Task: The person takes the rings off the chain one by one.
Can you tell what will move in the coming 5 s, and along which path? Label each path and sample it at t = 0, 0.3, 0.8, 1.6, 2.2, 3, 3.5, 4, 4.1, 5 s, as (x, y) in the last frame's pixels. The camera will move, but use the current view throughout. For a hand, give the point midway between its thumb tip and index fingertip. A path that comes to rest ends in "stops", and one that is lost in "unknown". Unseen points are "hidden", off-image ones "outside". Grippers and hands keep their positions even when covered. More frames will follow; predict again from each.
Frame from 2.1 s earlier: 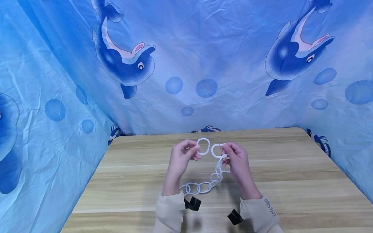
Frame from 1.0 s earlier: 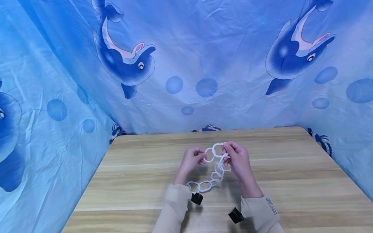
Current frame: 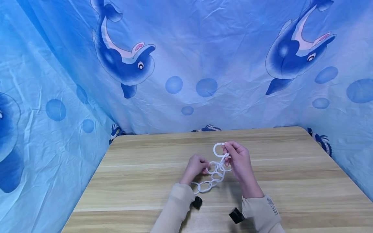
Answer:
white plastic ring chain: (212, 181) (212, 181) (212, 181) (211, 181) (210, 181) (211, 178) (211, 177) (208, 179) (207, 178) (194, 173)
left hand: (208, 168) (208, 169) (207, 169) (212, 154) (216, 165) (215, 166) (215, 166) (215, 171) (213, 171) (199, 161)

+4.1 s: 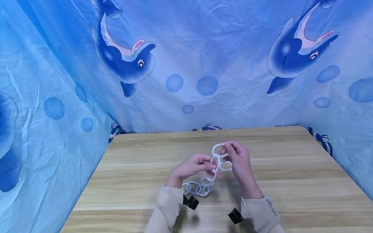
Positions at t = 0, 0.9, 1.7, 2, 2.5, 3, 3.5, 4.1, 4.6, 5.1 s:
white plastic ring chain: (207, 178) (195, 172) (185, 170) (185, 168) (199, 176) (206, 175) (208, 171) (211, 167) (209, 165) (206, 163)
white plastic ring: (220, 150) (218, 150) (212, 157) (213, 154) (224, 154) (236, 151) (244, 148) (246, 146) (240, 147) (233, 151)
left hand: (214, 171) (200, 160) (190, 162) (190, 161) (204, 170) (211, 168) (212, 165) (215, 158) (212, 153) (209, 150)
right hand: (221, 145) (220, 145) (212, 153) (214, 152) (226, 150) (239, 149) (246, 146) (250, 144) (245, 148) (235, 153)

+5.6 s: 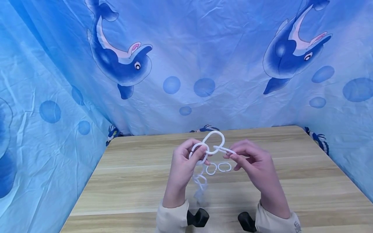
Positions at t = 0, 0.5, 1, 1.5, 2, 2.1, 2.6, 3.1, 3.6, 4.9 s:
white plastic ring chain: (202, 164) (202, 163) (200, 163) (199, 163) (199, 163) (199, 163) (196, 162) stops
white plastic ring: (225, 150) (223, 150) (225, 149) (224, 153) (229, 152) (230, 151) (232, 150) (232, 149) (231, 151) (233, 154)
left hand: (205, 149) (204, 148) (202, 148) (202, 147) (202, 147) (201, 147) (198, 147) stops
right hand: (227, 157) (225, 158) (225, 158) (226, 158) (232, 151) (233, 149) (234, 146) (234, 146) (232, 147) (233, 153)

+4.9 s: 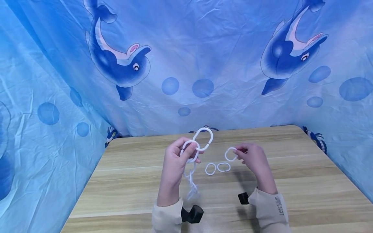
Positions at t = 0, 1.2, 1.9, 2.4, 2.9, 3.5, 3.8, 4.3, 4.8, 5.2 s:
white plastic ring: (232, 154) (237, 158) (237, 164) (236, 165) (232, 167) (230, 167) stops
right hand: (232, 153) (237, 158) (239, 164) (239, 168) (235, 168) (231, 168) (230, 169) (229, 163) (229, 150) (229, 147)

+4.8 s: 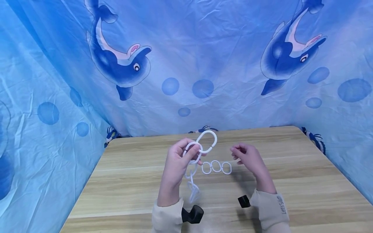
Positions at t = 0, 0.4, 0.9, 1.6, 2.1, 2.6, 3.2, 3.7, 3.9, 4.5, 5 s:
white plastic ring chain: (195, 163) (196, 164) (198, 164) (200, 164) (202, 166) (204, 166) (205, 167) (207, 167) (207, 168) (210, 169) (217, 171)
left hand: (197, 148) (199, 149) (202, 150) (204, 151) (207, 154) (210, 156) (211, 157) (213, 159) (214, 160) (216, 165) (216, 169)
right hand: (229, 150) (229, 148) (223, 149) (217, 153) (222, 153) (229, 151) (229, 152) (229, 154) (231, 153) (235, 151) (238, 147)

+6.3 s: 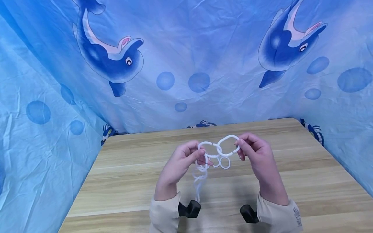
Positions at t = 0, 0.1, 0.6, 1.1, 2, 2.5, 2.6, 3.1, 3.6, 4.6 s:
white plastic ring chain: (206, 160) (206, 160) (205, 156) (204, 155) (200, 151) (202, 152) (203, 152) (206, 154) (210, 157) (211, 158)
left hand: (203, 155) (203, 154) (204, 152) (203, 152) (199, 142) (198, 144) (199, 145) (201, 148) (206, 149) (209, 152)
right hand: (234, 143) (234, 143) (235, 142) (236, 141) (235, 142) (236, 141) (236, 141) (234, 142) (232, 143) (226, 145)

